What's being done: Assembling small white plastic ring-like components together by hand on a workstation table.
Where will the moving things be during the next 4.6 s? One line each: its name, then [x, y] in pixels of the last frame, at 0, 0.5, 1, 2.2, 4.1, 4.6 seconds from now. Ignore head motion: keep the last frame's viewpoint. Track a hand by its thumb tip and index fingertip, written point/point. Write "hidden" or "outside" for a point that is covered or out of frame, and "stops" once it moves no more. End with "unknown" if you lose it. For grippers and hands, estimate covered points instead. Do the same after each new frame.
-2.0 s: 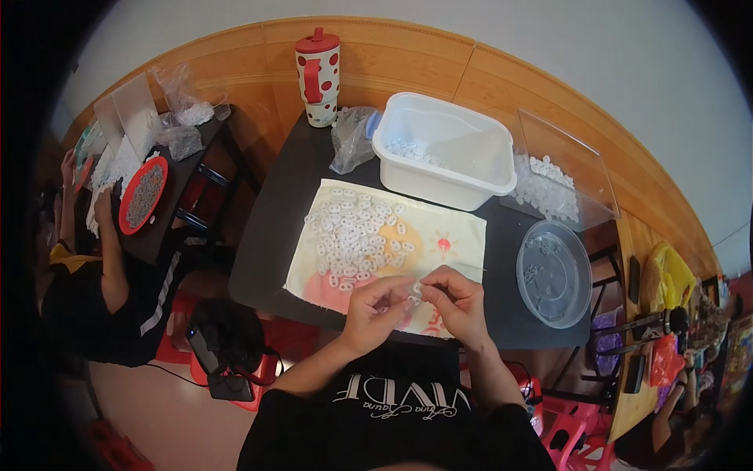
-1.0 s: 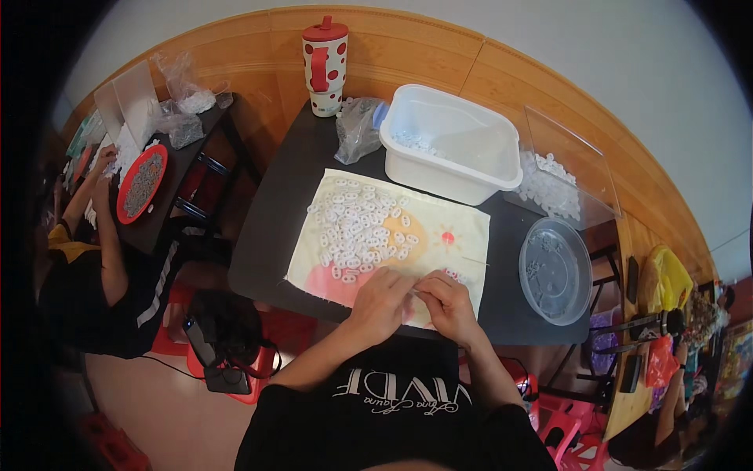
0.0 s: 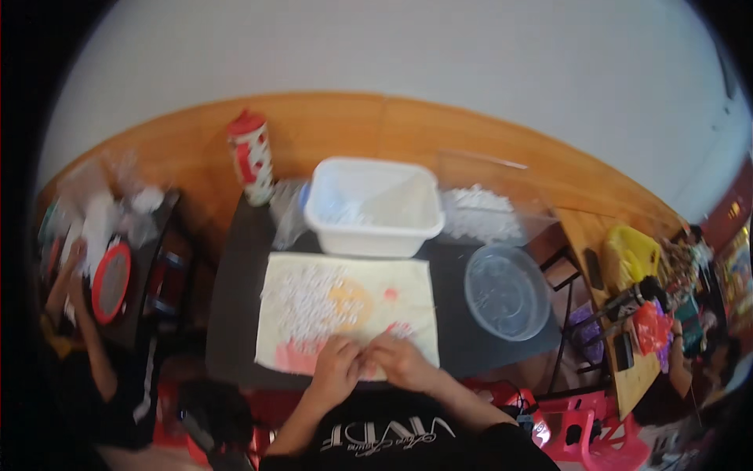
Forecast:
left hand: [357, 361]/[360, 352] [358, 357]/[360, 354] [360, 360]/[361, 356] [364, 356]/[368, 345] [364, 347]/[363, 335] [368, 346]/[368, 336]
right hand: [381, 364]/[374, 363] [376, 362]/[370, 358] [378, 364]/[369, 359] [388, 308]/[377, 302] [513, 306]/[512, 301] [497, 310]/[493, 305]

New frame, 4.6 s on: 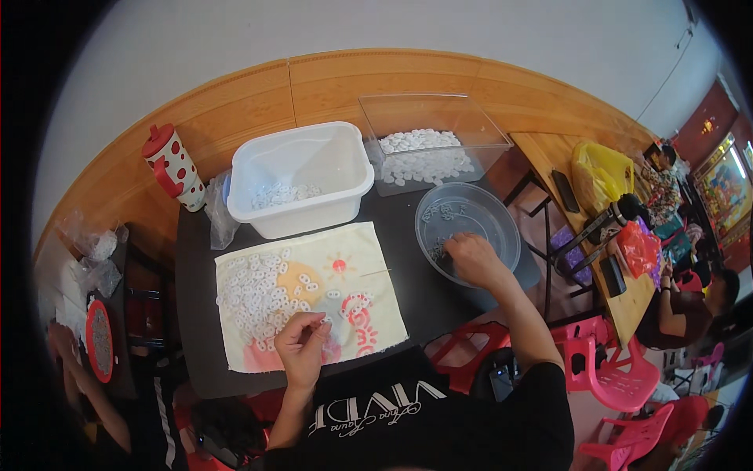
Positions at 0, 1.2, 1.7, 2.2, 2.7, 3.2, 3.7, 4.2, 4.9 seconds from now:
left hand: [326, 328]/[323, 318] [335, 329]/[327, 304] [334, 329]/[326, 308] [333, 329]/[327, 309] [329, 335]/[327, 315] [327, 337]/[321, 305] [337, 343]/[319, 300] [326, 337]/[321, 299] [329, 337]/[322, 301]
right hand: [458, 256]/[452, 251] [341, 319]/[337, 316] [342, 319]/[334, 316] [345, 325]/[336, 316] [352, 323]/[338, 318] [348, 293]/[345, 287] [346, 315]/[337, 310] [344, 322]/[335, 319] [350, 327]/[337, 325]

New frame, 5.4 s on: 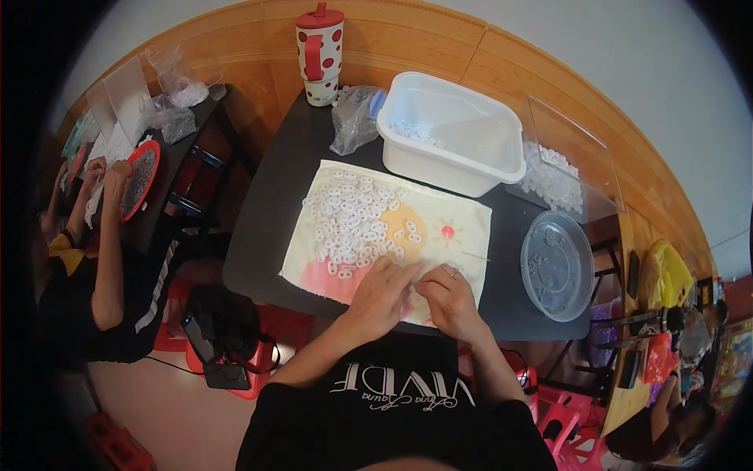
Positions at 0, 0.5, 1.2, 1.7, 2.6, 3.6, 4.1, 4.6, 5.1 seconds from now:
left hand: [402, 292]/[422, 261] [402, 297]/[409, 289] [404, 299]/[405, 295] [401, 300]/[406, 292] [412, 294]/[419, 276] [414, 298]/[421, 280] [418, 305]/[424, 284] [416, 304]/[421, 286] [391, 296]/[404, 285]

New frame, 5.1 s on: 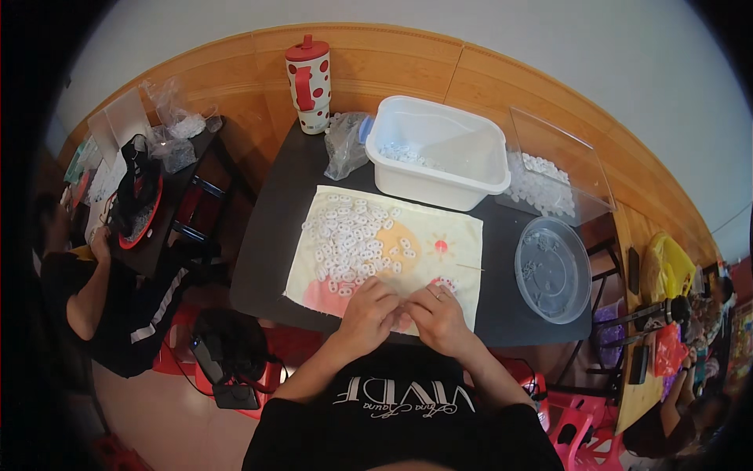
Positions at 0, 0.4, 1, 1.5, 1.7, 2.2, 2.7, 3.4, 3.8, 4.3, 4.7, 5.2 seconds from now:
small white plastic ring piece: hidden hidden hidden hidden hidden hidden [450, 286] [439, 295] [425, 294] [431, 292] [411, 297] [426, 293]
left hand: [391, 310]/[403, 298] [394, 313]/[402, 303] [400, 314]/[399, 309] [403, 309]/[409, 293] [403, 310]/[410, 295] [404, 312]/[411, 297] [435, 303]/[439, 295] [429, 302]/[434, 290] [420, 299]/[424, 294] [425, 294]/[428, 288] [406, 303]/[412, 291] [416, 294]/[417, 289]
right hand: [418, 315]/[410, 310] [416, 315]/[412, 311] [419, 317]/[413, 313] [575, 164]/[574, 159] [475, 222]/[472, 218] [405, 256]/[407, 251] [458, 296]/[459, 291] [447, 302]/[447, 291] [547, 282]/[548, 278] [540, 290]/[537, 285] [543, 282]/[541, 279] [434, 299]/[433, 295]

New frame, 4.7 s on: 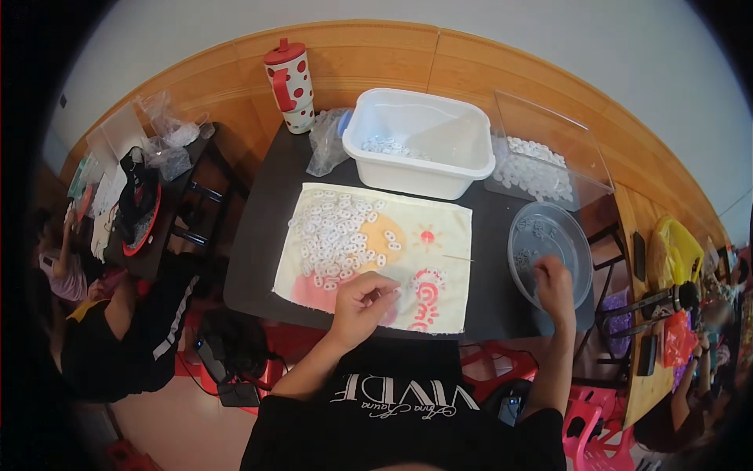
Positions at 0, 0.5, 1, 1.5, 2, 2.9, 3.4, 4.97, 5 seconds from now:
left hand: [392, 296]/[397, 284] [401, 287]/[401, 282] [396, 289]/[402, 277] [401, 294]/[405, 282] [402, 291]/[405, 281] [384, 290]/[387, 277] [381, 292]/[382, 274] [384, 292]/[385, 280] [384, 292]/[385, 280]
right hand: [539, 271]/[537, 267] [419, 291]/[417, 287] [414, 289]/[413, 285] [415, 290]/[413, 288] [412, 288]/[410, 286] [422, 296]/[419, 290] [418, 277]/[416, 268] [399, 287]/[387, 263] [399, 287]/[387, 263]

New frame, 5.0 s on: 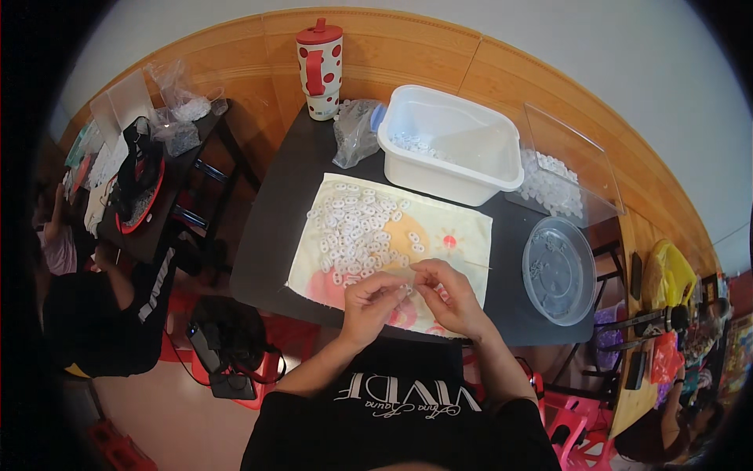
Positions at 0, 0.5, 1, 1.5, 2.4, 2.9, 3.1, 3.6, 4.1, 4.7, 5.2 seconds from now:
small white plastic ring piece: [406, 288] [408, 290] hidden hidden hidden [424, 290] [425, 290] [432, 285] hidden hidden [419, 287]
left hand: [403, 294]/[406, 282] [402, 295]/[407, 284] [401, 297]/[407, 287] [414, 297]/[420, 283] [424, 299]/[427, 287] [423, 296]/[423, 290] [424, 296]/[424, 290] [425, 292]/[427, 285] [425, 295]/[428, 290] [422, 294]/[430, 283] [411, 292]/[417, 287]
right hand: [420, 290]/[412, 265] [416, 290]/[412, 266] [418, 294]/[416, 271] [430, 288]/[432, 269] [439, 289]/[440, 274] [439, 291]/[437, 281] [436, 289]/[436, 278] [440, 291]/[440, 271] [437, 290]/[441, 279] [448, 289]/[451, 269] [458, 288]/[453, 279]

